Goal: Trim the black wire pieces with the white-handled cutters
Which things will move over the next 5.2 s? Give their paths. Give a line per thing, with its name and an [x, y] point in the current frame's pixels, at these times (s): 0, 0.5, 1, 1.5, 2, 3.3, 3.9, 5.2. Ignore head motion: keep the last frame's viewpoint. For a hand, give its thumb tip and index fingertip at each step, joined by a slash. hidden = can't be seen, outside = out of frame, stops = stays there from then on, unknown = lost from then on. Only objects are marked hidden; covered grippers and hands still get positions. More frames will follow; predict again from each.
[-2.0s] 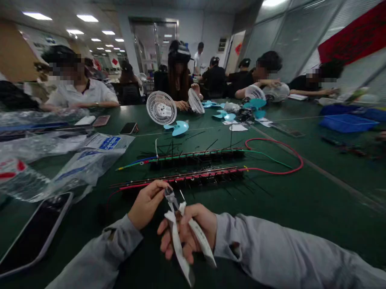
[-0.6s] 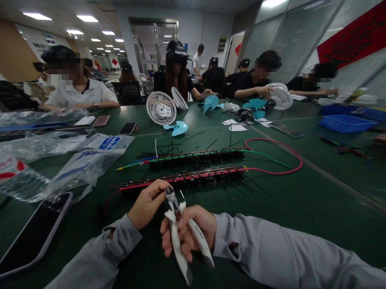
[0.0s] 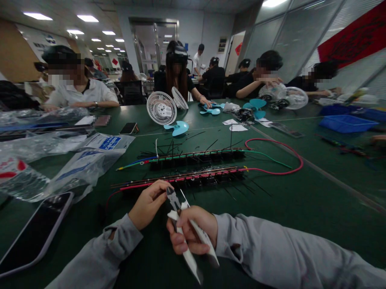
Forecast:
right hand: [181, 224]/[172, 228] [181, 224]/[174, 228] [184, 228]/[158, 233] [183, 228]/[155, 230] [183, 226]/[159, 232] [183, 226]/[171, 231] [184, 227]/[155, 229] [183, 224]/[166, 231]

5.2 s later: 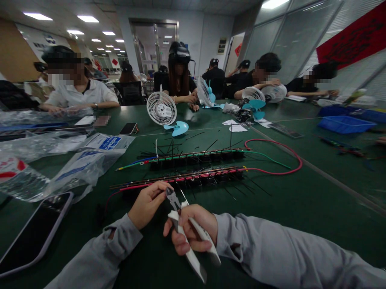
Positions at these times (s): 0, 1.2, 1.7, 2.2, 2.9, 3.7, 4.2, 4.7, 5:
right hand: [183, 224]/[166, 231] [183, 224]/[155, 229] [182, 223]/[156, 230] [181, 222]/[160, 231] [182, 224]/[173, 228] [184, 224]/[157, 230] [183, 222]/[155, 229] [182, 222]/[155, 228] [181, 224]/[158, 228]

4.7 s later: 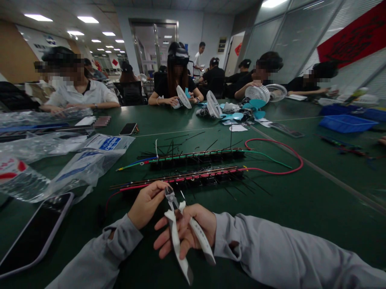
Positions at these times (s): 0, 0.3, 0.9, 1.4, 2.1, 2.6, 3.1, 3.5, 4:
right hand: [182, 223]/[155, 229] [181, 224]/[158, 228] [181, 220]/[161, 229] [182, 223]/[168, 228] [184, 223]/[154, 227] [184, 219]/[155, 227] [184, 220]/[157, 228] stops

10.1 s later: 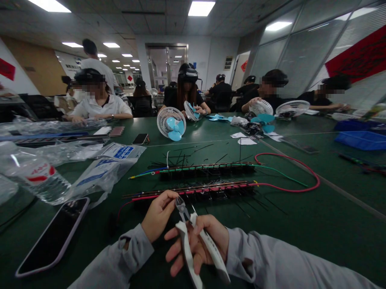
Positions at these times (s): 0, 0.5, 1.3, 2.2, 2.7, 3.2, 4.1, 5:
right hand: [197, 228]/[167, 237] [193, 230]/[167, 239] [191, 230]/[171, 239] [193, 233]/[173, 241] [194, 234]/[169, 236] [192, 232]/[168, 236] [193, 235]/[176, 238] [193, 230]/[174, 236]

